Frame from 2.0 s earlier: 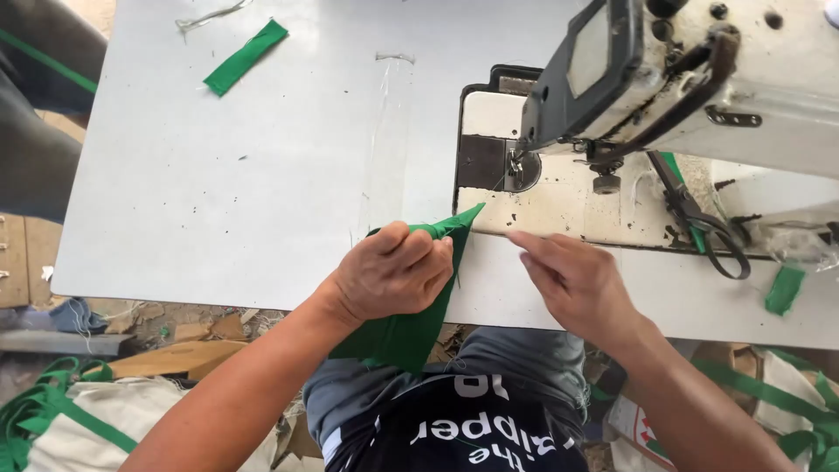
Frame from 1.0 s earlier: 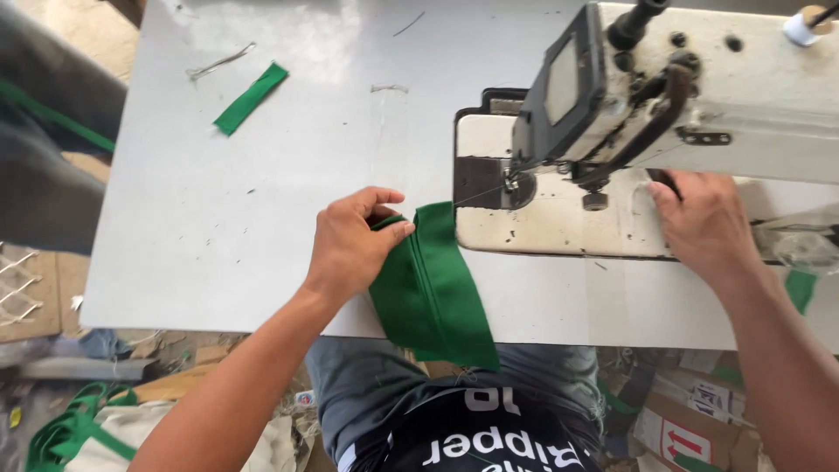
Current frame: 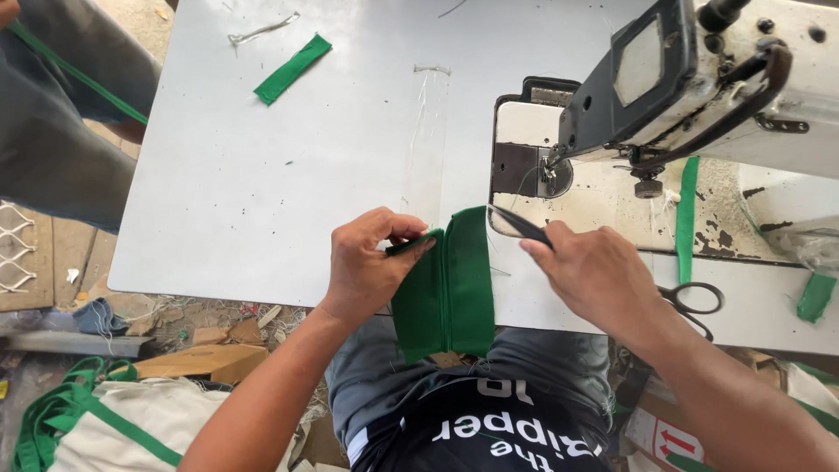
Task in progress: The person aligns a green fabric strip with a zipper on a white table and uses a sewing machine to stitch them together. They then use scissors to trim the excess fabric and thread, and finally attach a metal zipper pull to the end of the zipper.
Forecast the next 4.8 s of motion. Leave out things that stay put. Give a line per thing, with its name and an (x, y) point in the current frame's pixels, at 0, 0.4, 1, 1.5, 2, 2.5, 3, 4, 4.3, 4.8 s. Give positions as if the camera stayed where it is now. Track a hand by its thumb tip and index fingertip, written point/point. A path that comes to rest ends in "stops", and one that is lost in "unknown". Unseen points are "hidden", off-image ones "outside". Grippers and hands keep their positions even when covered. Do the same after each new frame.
green fabric panel with zipper: (444, 288) (387, 55) (409, 203) (394, 197) (398, 203) (407, 229) (415, 234) (422, 270) (418, 267) (443, 255)
black scissors: (610, 265) (726, 242) (684, 225) (684, 225) (684, 225) (684, 225) (684, 225) (684, 225) (670, 218) (665, 230)
left hand: (432, 239)/(424, 230) (386, 96)/(407, 101) (410, 251)/(392, 231) (417, 258)/(393, 230) (383, 231)/(384, 214) (435, 250)/(442, 226) (396, 248)/(433, 216) (378, 267)/(413, 242) (426, 303)/(414, 295) (448, 272)/(440, 277)
right hand: (543, 238)/(570, 254) (662, 200)/(663, 179) (556, 233)/(551, 225) (429, 205)/(397, 193) (465, 230)/(445, 210) (422, 371)/(432, 300) (435, 465)/(425, 420) (440, 433)/(435, 397) (631, 209)/(651, 190) (658, 227)/(674, 188)

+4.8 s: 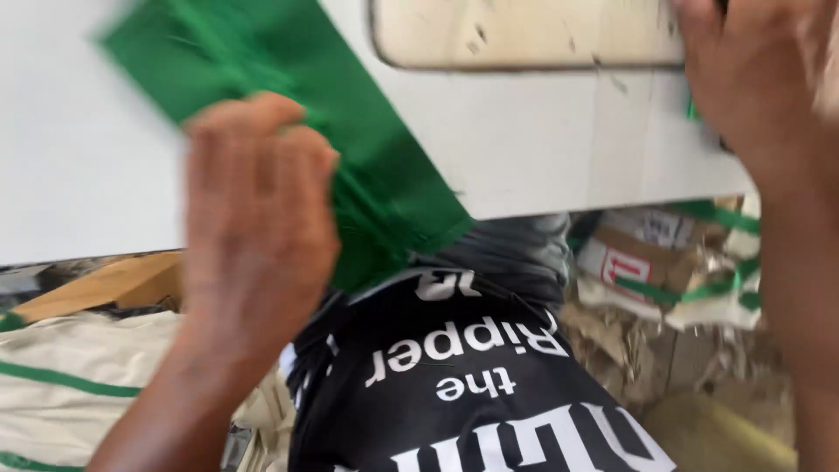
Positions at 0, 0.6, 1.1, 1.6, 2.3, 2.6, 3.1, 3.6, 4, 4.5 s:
green fabric panel with zipper: (295, 118) (305, 131) (287, 121) (271, 97) (285, 114) (311, 126) (351, 130) (205, 169) (215, 147) (185, 155)
black scissors: (690, 22) (681, 53) (512, 202) (519, 167) (519, 183) (562, 206) (756, 68) (829, 10) (829, 10) (816, 1)
left hand: (320, 149)/(313, 158) (342, 163)/(322, 165) (332, 158)/(327, 171) (322, 139)/(328, 160) (324, 147)/(334, 167) (285, 275)/(308, 285) (416, 153)/(347, 28) (336, 265)/(295, 126) (305, 285)/(343, 140) (422, 227)/(399, 158)
right hand: (672, 21)/outside (696, 69)/(670, 33) (503, 218)/(483, 176) (448, 175)/(507, 175) (425, 161)/(476, 171) (410, 158)/(481, 157) outside/(674, 35) (340, 211)/(323, 50) (415, 276)/(494, 144) (728, 29)/outside

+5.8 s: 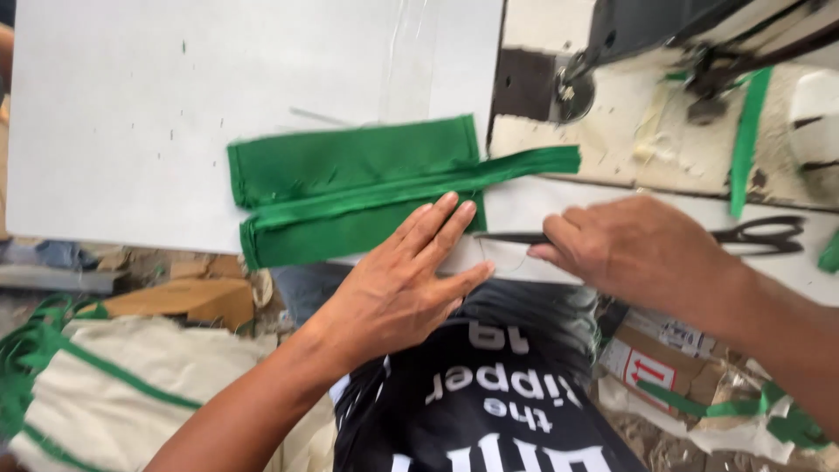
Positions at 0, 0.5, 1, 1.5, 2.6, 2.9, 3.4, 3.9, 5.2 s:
green fabric panel with zipper: (357, 197) (383, 210) (414, 197) (406, 179) (549, 185) stops
black scissors: (642, 239) (750, 187) (742, 185) stops
left hand: (468, 295)/(489, 268) (261, 257)/(294, 238) (261, 132)/(248, 91) (382, 185)/(349, 104) unknown
right hand: (544, 250)/(584, 247) (610, 209)/(650, 160) (520, 210)/(528, 162) (494, 301)/(539, 205) outside outside outside outside outside

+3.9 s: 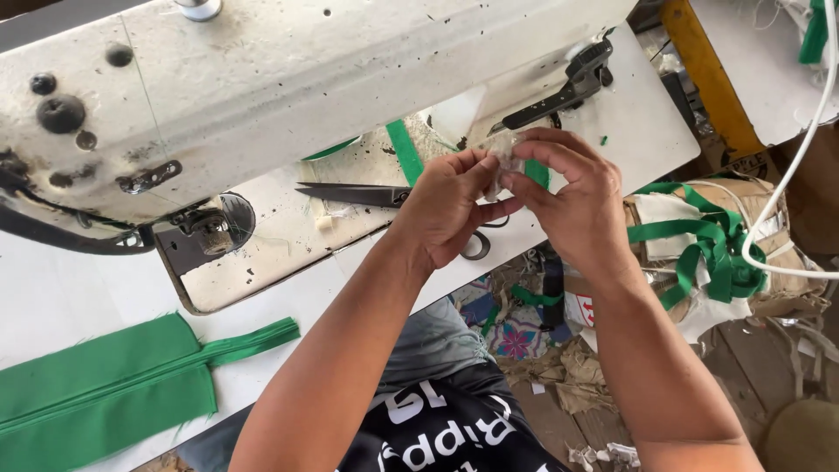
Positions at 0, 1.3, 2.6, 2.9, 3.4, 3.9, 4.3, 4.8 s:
green fabric panel with zipper: (94, 396) (94, 396) outside outside (6, 368) (32, 358) (58, 341) (45, 350)
small clear plastic bag: (503, 165) (508, 166) (472, 175) stops
metal zipper pull: hidden hidden (249, 309) (250, 298) (233, 304) stops
left hand: (498, 158)/(510, 165) (498, 155)/(509, 159) (233, 430)/(205, 394) (254, 439)/(229, 408) (213, 444)/(219, 429) (218, 423)/(226, 412) (229, 416)/(244, 412) (217, 415)/(230, 412)
right hand: (504, 171)/(515, 152) (510, 174)/(516, 157) (269, 297)/(261, 300) (262, 290)/(269, 285) (256, 422)/(251, 419) (251, 406)/(250, 403) (245, 393)/(251, 400) (249, 397)/(250, 401)

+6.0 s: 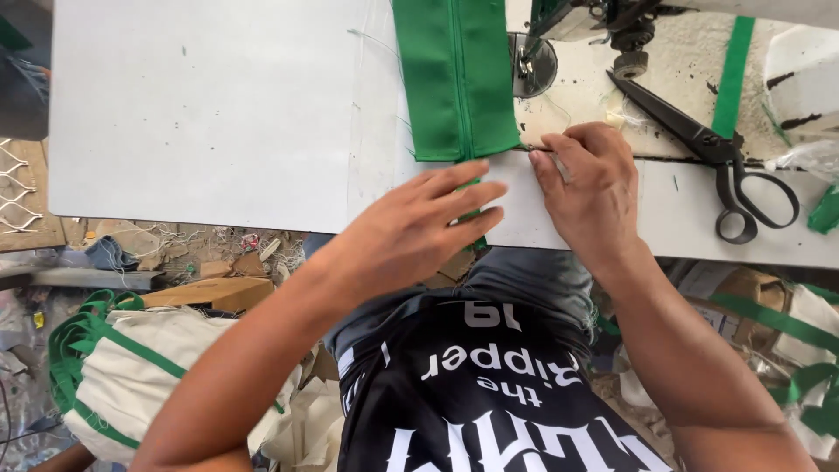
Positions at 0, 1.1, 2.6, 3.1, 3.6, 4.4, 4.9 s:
green fabric panel with zipper: (456, 68) (327, 114) (330, 127) (335, 130) (334, 128) (336, 133) (330, 137)
metal zipper pull: (535, 148) (545, 197) (512, 206) (513, 210) (515, 206) (516, 198) (529, 207)
left hand: (457, 221)/(490, 214) (467, 178)/(480, 179) (487, 206)/(492, 204) (493, 204)/(495, 203) (486, 205)/(497, 201) (495, 205)/(501, 198) (499, 208)/(503, 207)
right hand: (536, 149)/(549, 144) (553, 199)/(551, 190) (522, 214)/(527, 208) (521, 219)/(530, 206) (514, 211)/(525, 199) (520, 201)/(523, 191) (535, 212)/(544, 197)

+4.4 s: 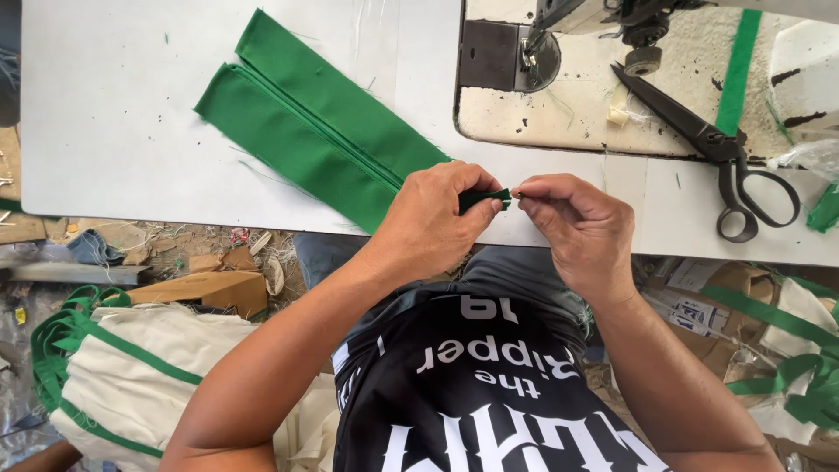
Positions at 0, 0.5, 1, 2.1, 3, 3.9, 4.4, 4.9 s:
green fabric panel with zipper: (328, 128) (321, 132) (321, 130) (322, 134) (374, 182) stops
metal zipper pull: (515, 195) (531, 203) (519, 211) (520, 211) (536, 170) (500, 168) (490, 170) (488, 187)
left hand: (494, 203)/(500, 195) (498, 206)/(502, 205) (494, 211)/(502, 208) (505, 211)/(510, 211) (526, 181)/(524, 174) (498, 184)/(495, 158) (493, 183)/(484, 157) (485, 196)/(480, 178)
right hand: (519, 198)/(523, 188) (534, 210)/(544, 194) (523, 213)/(537, 192) (522, 217)/(535, 196) (540, 181)/(546, 165) (511, 183)/(538, 142) (508, 173)/(509, 169) (490, 184)/(499, 192)

